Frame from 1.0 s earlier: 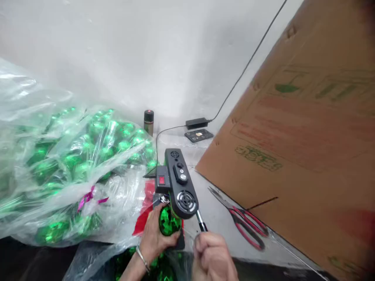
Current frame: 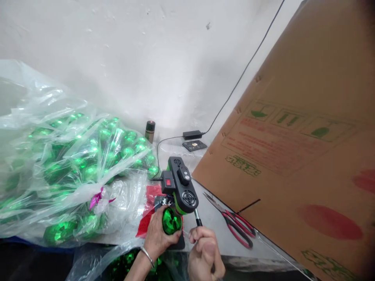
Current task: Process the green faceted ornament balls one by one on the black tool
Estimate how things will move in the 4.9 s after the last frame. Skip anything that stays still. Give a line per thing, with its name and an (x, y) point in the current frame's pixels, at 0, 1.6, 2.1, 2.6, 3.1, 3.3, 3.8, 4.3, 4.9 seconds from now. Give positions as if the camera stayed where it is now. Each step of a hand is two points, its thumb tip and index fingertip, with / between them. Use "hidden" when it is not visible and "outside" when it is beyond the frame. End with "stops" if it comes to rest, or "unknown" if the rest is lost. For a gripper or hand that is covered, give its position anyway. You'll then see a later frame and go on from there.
green faceted ornament ball: hidden (148, 205) (164, 218) (165, 220) (164, 219) (158, 212) (162, 217) (159, 213) (168, 221)
left hand: (174, 229)/(167, 206) (147, 200)/(144, 196) (169, 224)/(155, 205) (169, 229)/(157, 206) (168, 228)/(157, 205) (161, 216)/(151, 202) (164, 224)/(155, 205) (161, 213)/(153, 201) (169, 228)/(159, 207)
right hand: (210, 237)/(193, 252) (223, 212)/(210, 241) (216, 219)/(208, 243) (220, 219)/(211, 244) (221, 215)/(210, 242) (220, 215)/(210, 240) (216, 217)/(209, 241) (216, 219)/(209, 242) (215, 221)/(206, 240)

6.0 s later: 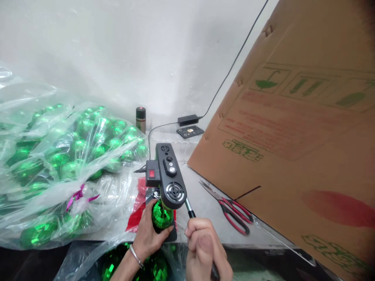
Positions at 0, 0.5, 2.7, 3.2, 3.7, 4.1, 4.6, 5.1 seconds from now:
green faceted ornament ball: hidden hidden hidden hidden (142, 203) (156, 211) (161, 214) (162, 216)
left hand: (167, 224)/(156, 201) (168, 225)/(157, 202) (142, 234)/(139, 215) unknown

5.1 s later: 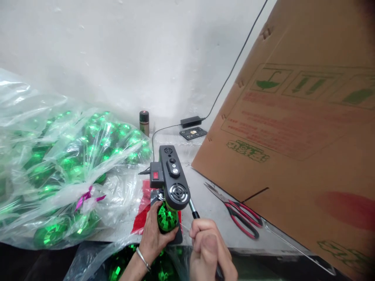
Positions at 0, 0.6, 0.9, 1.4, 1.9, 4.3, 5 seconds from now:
green faceted ornament ball: hidden hidden hidden hidden hidden (146, 206) (167, 215)
left hand: (172, 225)/(161, 203) (172, 225)/(160, 203) (171, 225)/(161, 203) (172, 225)/(162, 203) (172, 224)/(163, 203) (147, 205)/(142, 195) (171, 221)/(160, 200)
right hand: (204, 232)/(193, 256) (208, 231)/(191, 256) (208, 232)/(190, 255) (208, 235)/(190, 257) (209, 234)/(190, 253) (205, 215)/(195, 243) (204, 222)/(194, 246)

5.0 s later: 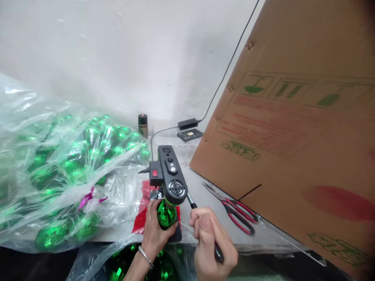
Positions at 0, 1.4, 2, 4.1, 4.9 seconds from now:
left hand: (171, 220)/(160, 201) (173, 224)/(162, 202) (172, 223)/(163, 202) (139, 155)/(132, 148) (130, 197)/(141, 196)
right hand: (201, 215)/(191, 237) (200, 229)/(189, 247) (202, 227)/(188, 245) (199, 222)/(188, 246) (200, 219)/(190, 243)

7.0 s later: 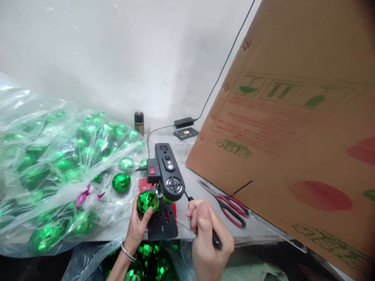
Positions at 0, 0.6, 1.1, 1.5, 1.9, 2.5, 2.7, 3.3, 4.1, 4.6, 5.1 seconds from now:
green faceted ornament ball: (148, 203) (163, 213) (164, 213) (164, 213) (164, 213) (164, 212) (163, 212) (163, 213) (135, 255) hidden hidden
green faceted ornament ball: (121, 183) (121, 183) (121, 183) (121, 183) (121, 183) (121, 183) (121, 183) (121, 183) (121, 183) (131, 196) (145, 217)
left hand: (150, 205)/(142, 193) (164, 219)/(155, 201) (167, 220)/(159, 199) (168, 221)/(159, 200) (168, 221)/(159, 200) (168, 221)/(159, 200) (168, 220)/(159, 200) (169, 219)/(159, 199) (128, 196)/(123, 185) (137, 197)/(122, 184) (149, 222)/(140, 202)
right hand: (201, 203)/(191, 233) (200, 208)/(191, 233) (200, 213)/(190, 240) (200, 223)/(186, 240) (200, 224)/(187, 242) (199, 225)/(186, 243) (198, 224)/(185, 241) (191, 234)/(177, 243) (193, 218)/(186, 240) (195, 218)/(188, 242) (199, 210)/(191, 237)

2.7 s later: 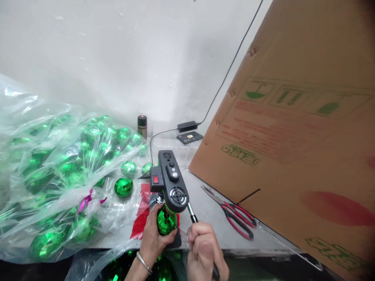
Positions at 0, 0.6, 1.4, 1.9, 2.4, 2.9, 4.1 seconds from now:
green faceted ornament ball: (166, 221) (166, 221) (137, 268) hidden hidden hidden hidden
green faceted ornament ball: (124, 187) (124, 187) (123, 188) (133, 202) (147, 225) (153, 228) (166, 219)
left hand: (171, 228)/(161, 206) (172, 227)/(161, 205) (130, 201)/(125, 190) (139, 203)/(125, 189) (151, 230)/(142, 208) (155, 232)/(150, 210) (168, 228)/(164, 203)
right hand: (204, 237)/(190, 255) (196, 246)/(181, 255) (199, 230)/(191, 254) (201, 230)/(193, 257) (205, 222)/(197, 252) (204, 225)/(196, 253) (207, 216)/(196, 241)

